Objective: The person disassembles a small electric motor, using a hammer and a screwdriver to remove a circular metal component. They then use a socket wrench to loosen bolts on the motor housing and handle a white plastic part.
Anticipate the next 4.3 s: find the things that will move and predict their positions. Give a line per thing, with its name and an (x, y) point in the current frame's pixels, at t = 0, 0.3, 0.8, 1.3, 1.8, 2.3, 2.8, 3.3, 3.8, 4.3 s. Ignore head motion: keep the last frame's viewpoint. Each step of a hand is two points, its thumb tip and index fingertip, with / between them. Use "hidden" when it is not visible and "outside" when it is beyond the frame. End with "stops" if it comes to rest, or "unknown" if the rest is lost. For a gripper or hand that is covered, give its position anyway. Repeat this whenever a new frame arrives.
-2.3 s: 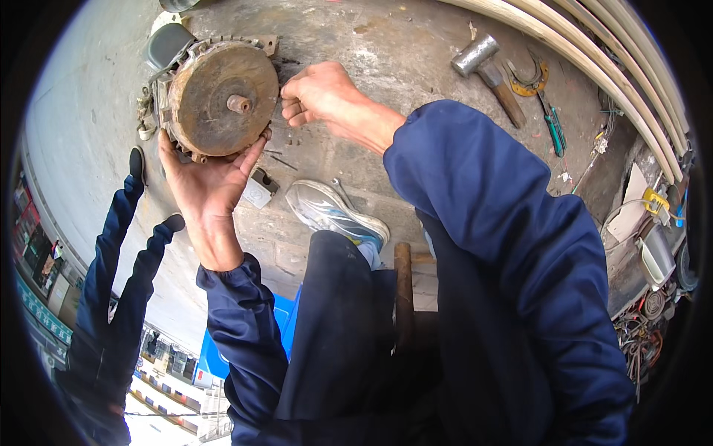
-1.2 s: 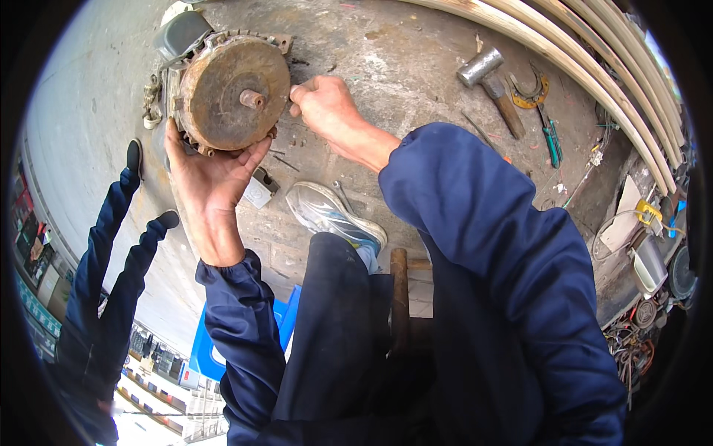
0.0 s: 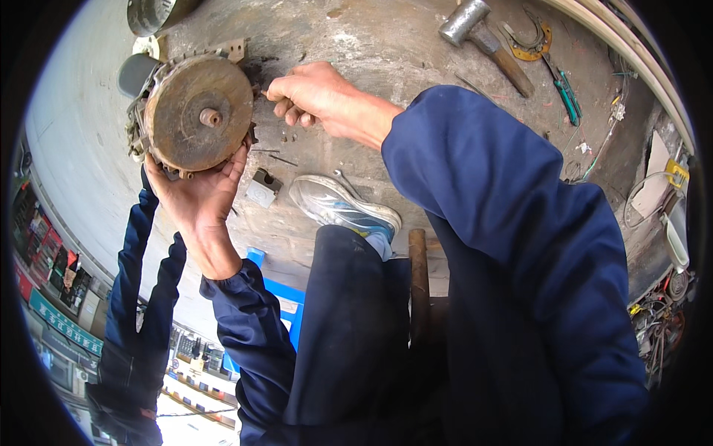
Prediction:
small rusty bolt: (264, 93) (281, 84) (361, 78) (307, 87) (260, 100) hidden hidden hidden hidden hidden
electric motor with rusty round end cover: (192, 110) (192, 108) (183, 126) (187, 125) stops
right hand: (271, 95)/(277, 103) (291, 87)/(298, 90) (371, 88)/(364, 87) (289, 110)/(288, 111) (269, 106)/(269, 109) (256, 112)/(259, 115) (253, 111)/(257, 120) (255, 109)/(268, 118) (258, 111)/(265, 109) (263, 110)/(270, 113)

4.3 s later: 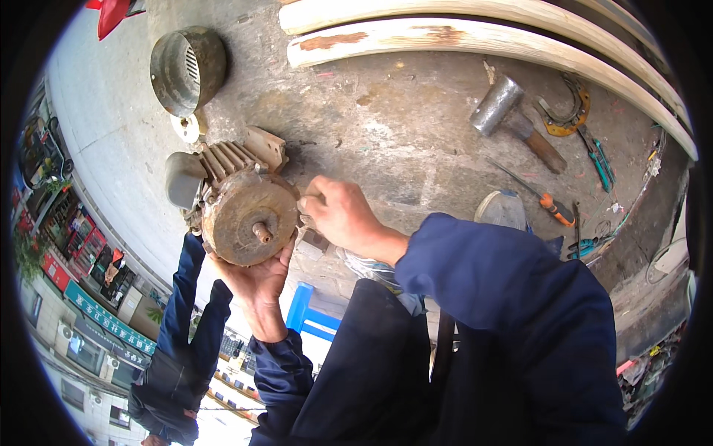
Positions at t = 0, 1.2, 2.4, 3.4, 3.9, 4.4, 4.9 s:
steel hammer with wooden handle: (516, 123) (516, 123) (329, 181) (336, 211) (291, 237) (294, 237) (341, 241)
left hand: (207, 243)/(241, 209) (210, 245)/(246, 209) (211, 238)/(256, 202) (214, 236)/(259, 201) (209, 238)/(242, 199) (210, 238)/(241, 200) (208, 238)/(248, 201)
right hand: (308, 200)/(314, 200) (485, 153)/(483, 141) (331, 199)/(333, 186) (342, 218)/(349, 205) (306, 242)/(307, 222) (311, 238)/(315, 218) (365, 237)/(369, 220)

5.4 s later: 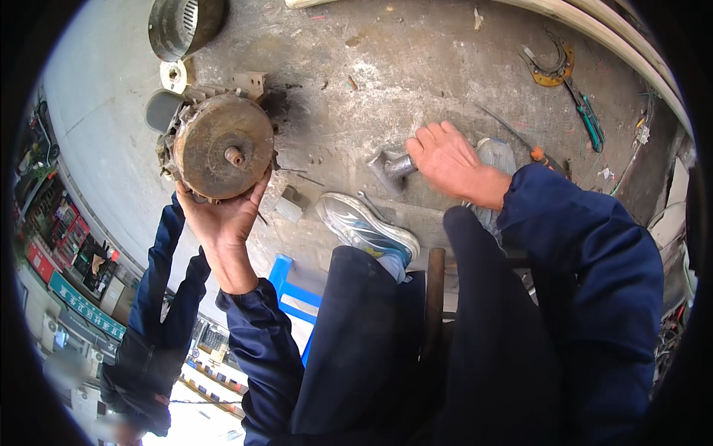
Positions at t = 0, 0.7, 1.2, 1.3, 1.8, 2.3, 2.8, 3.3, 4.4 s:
small rusty bolt: (353, 81) hidden hidden hidden (273, 139) hidden hidden hidden (344, 111)
right hand: (427, 159)/(421, 151) (357, 92)/(361, 82) (352, 98)/(352, 92) (327, 116)/(332, 116) (279, 135)/(282, 136) (274, 129)/(281, 145) (279, 125)/(289, 134) (281, 127)/(290, 136) (398, 164)/(393, 154)

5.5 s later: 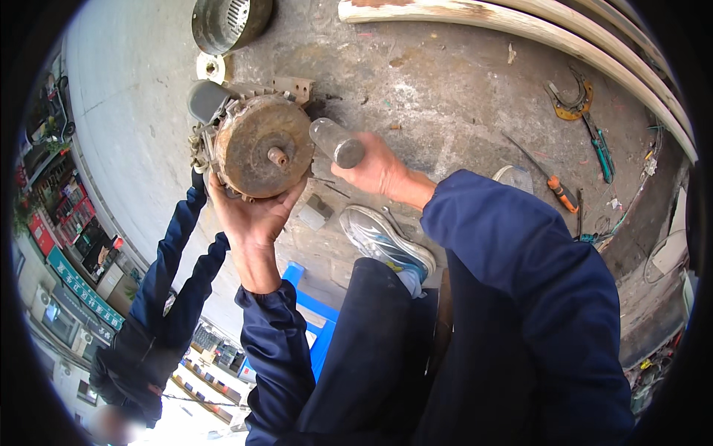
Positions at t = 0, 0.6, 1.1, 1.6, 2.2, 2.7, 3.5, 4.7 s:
steel hammer with wooden handle: (340, 146) (338, 153) (325, 148) (313, 154) (318, 153) (399, 187) (402, 197) (402, 197)
small rusty bolt: (394, 126) (394, 126) (394, 126) (394, 126) (394, 126) (394, 126) (393, 124) (316, 138)
right hand: (331, 164)/(340, 159) (330, 172)/(339, 166) (321, 165)/(329, 158) (317, 166)/(322, 157) (316, 169)/(322, 160) (417, 190)/(416, 177) (407, 131)/(404, 124) (317, 139)/(323, 143)

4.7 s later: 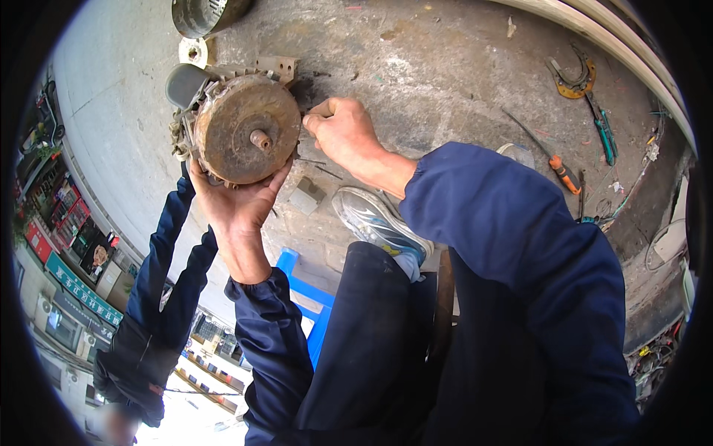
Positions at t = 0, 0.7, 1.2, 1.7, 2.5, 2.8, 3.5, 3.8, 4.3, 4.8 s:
small rusty bolt: (303, 117) (303, 114) (304, 115) (304, 113) (304, 114) (330, 114) (346, 75) (300, 85) stops
electric motor with rusty round end cover: (241, 124) (241, 124) (242, 124) (243, 124) (245, 123) (249, 119) (269, 122) stops
right hand: (306, 118)/(312, 123) (309, 116)/(315, 119) (305, 117)/(317, 118) (308, 114)/(319, 118) (309, 115)/(312, 127) (346, 115)/(352, 120) (363, 76)/(372, 73) (325, 84)/(332, 78) stops

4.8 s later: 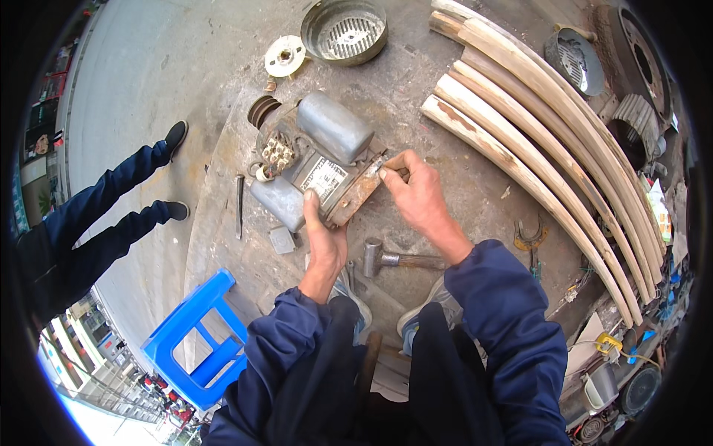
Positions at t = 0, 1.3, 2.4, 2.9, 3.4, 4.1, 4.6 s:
left hand: (306, 192)/(326, 180) (304, 192)/(321, 180) (304, 192)/(324, 180) (306, 193)/(324, 181) (317, 199)/(331, 184) (335, 208)/(339, 188) (334, 208)/(339, 188)
right hand: (386, 169)/(390, 168) (441, 188)/(448, 184) (393, 177)/(398, 173) (391, 172)/(395, 166) (386, 166)/(388, 165) (388, 172)/(390, 170) (387, 173)/(390, 170)

